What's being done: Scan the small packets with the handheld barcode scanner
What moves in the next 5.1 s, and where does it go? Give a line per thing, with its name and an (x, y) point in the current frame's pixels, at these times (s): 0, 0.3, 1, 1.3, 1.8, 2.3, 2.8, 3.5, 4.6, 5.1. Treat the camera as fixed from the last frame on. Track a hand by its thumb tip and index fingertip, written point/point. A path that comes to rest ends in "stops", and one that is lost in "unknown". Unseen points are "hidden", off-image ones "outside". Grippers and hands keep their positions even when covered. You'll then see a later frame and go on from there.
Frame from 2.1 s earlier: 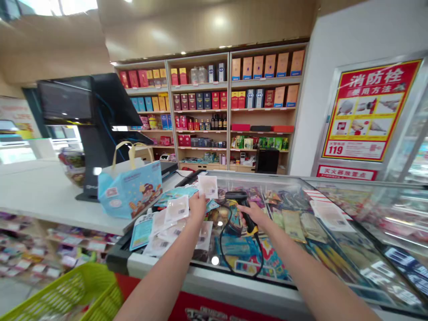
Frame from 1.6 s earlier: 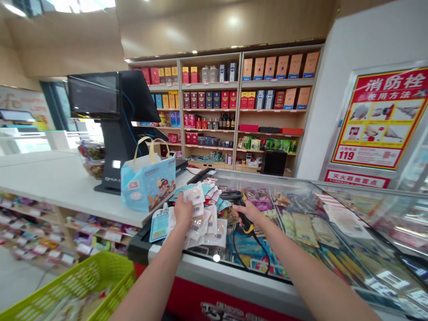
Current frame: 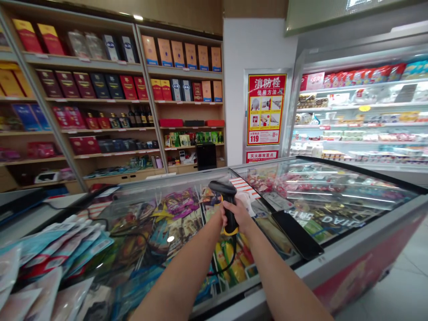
black and yellow barcode scanner: (227, 198) (224, 202) (215, 214) (213, 217) (212, 218) (161, 233) (81, 265) (189, 213) (235, 201) (229, 208)
small white snack packet: hidden (207, 199) (183, 208) (182, 208) (181, 206) (118, 228) (22, 266) (1, 273) stops
small white snack packet: hidden hidden (234, 207) (234, 207) (234, 207) (234, 207) (234, 207) (234, 207) (210, 191) (206, 191)
right hand: (221, 202)/(222, 202) (217, 207)/(220, 207) (209, 222)/(215, 221) (208, 225)/(214, 225) (206, 225)/(210, 223) (150, 249)/(165, 243) (53, 289)/(83, 273) (180, 222)/(188, 220) (227, 206)/(229, 205) (221, 214)/(229, 216)

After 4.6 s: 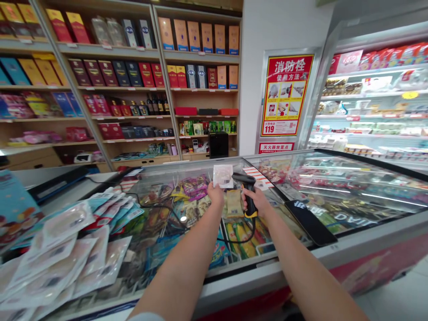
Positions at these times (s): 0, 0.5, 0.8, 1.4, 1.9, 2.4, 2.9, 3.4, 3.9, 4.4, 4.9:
black and yellow barcode scanner: (248, 186) (242, 192) (243, 192) (202, 198) (139, 218) (175, 206) (254, 184) (253, 183) (252, 186) (228, 193) (232, 199)
small white snack packet: (223, 176) (220, 176) (220, 176) (166, 185) (79, 216) (75, 220) stops
small white snack packet: (262, 183) (262, 183) (262, 183) (262, 183) (262, 183) (262, 183) hidden hidden (228, 180) (205, 184) (210, 184)
left hand: (219, 182)/(218, 178) (216, 181)/(215, 178) (216, 183)/(214, 178) (160, 194)/(159, 189) (73, 221)/(57, 213) (100, 207)/(98, 195) (242, 191)/(238, 190) unknown
right hand: (240, 189)/(242, 190) (234, 196)/(241, 200) (234, 196)/(241, 199) (193, 206)/(201, 206) (124, 231)/(139, 224) (165, 214)/(174, 212) (245, 186)/(248, 188) (244, 187)/(249, 189) (244, 188)/(247, 190) (220, 200)/(226, 200) (224, 205)/(228, 204)

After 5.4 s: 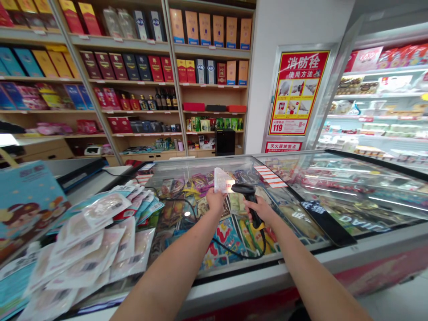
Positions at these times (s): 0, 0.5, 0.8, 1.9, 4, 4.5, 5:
black and yellow barcode scanner: (249, 196) (237, 196) (202, 198) (192, 202) (184, 199) stops
small white snack packet: (223, 180) (205, 183) (142, 192) (87, 244) (104, 250) stops
left hand: (221, 190)/(219, 189) (207, 191)/(203, 187) (149, 200)/(144, 196) (128, 222)/(124, 212) unknown
right hand: (241, 203)/(244, 201) (231, 200)/(234, 202) (194, 207)/(201, 206) (184, 207)/(191, 212) (175, 207)/(182, 209) (175, 205)/(181, 207) (175, 210)/(182, 212)

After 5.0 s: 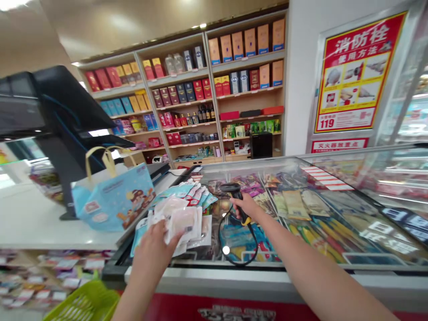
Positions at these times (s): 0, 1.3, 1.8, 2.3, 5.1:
black and yellow barcode scanner: (235, 193) (244, 197) (241, 200) (243, 201) (337, 188)
small white snack packet: (185, 223) (217, 184) (216, 186) (215, 185) (315, 173)
left hand: (174, 238)/(164, 228) (215, 189)/(215, 185) (214, 191)/(216, 188) (210, 191)/(213, 188) (309, 183)/(309, 182)
right hand: (228, 201)/(234, 203) (239, 202)/(243, 205) (238, 204)/(244, 211) (239, 206)/(245, 215) (325, 184)/(329, 194)

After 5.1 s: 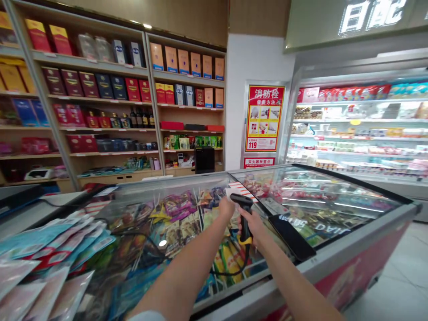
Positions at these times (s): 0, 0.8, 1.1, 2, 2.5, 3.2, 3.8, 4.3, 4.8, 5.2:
black and yellow barcode scanner: (244, 210) (194, 216) (154, 223) (124, 255) (131, 253) (160, 220) (250, 206) (242, 211) (168, 216) (134, 234)
small white snack packet: outside outside outside (86, 237) (90, 240) (118, 225) (237, 206) (233, 215) (235, 210) (235, 210)
small white snack packet: (234, 194) (229, 216) stops
left hand: (231, 203)/(232, 201) (107, 237)/(102, 232) outside (77, 245)/(78, 244) (82, 245)/(83, 242) (113, 224)/(113, 227) (236, 204)/(235, 204) (226, 204)/(227, 205) (49, 254)/(34, 259) outside
right hand: (236, 208)/(239, 215) (184, 221)/(190, 229) (141, 229)/(150, 238) (110, 273)/(126, 272) (116, 270)/(129, 268) (148, 228)/(158, 233) (243, 207)/(243, 211) (233, 215)/(236, 216) (154, 224)/(164, 232) (117, 247)/(131, 251)

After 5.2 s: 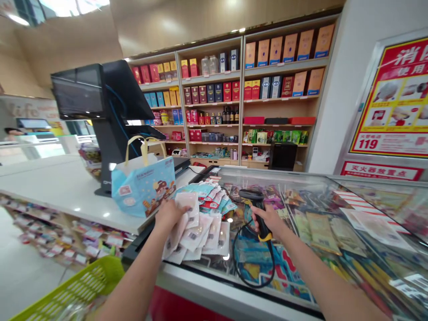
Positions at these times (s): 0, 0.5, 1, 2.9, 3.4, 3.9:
black and yellow barcode scanner: (257, 203) (258, 208) (256, 209) (387, 216) (370, 215) (305, 205)
small white snack packet: (188, 205) (229, 190) (230, 191) hidden (376, 219) (376, 219)
left hand: (185, 206)/(176, 207) (220, 189)/(221, 190) (220, 192)/(221, 194) unknown
right hand: (248, 208)/(253, 215) (254, 214)/(258, 222) (250, 217)/(254, 224) (375, 214)/(366, 214) (362, 218)/(355, 218) (295, 210)/(300, 221)

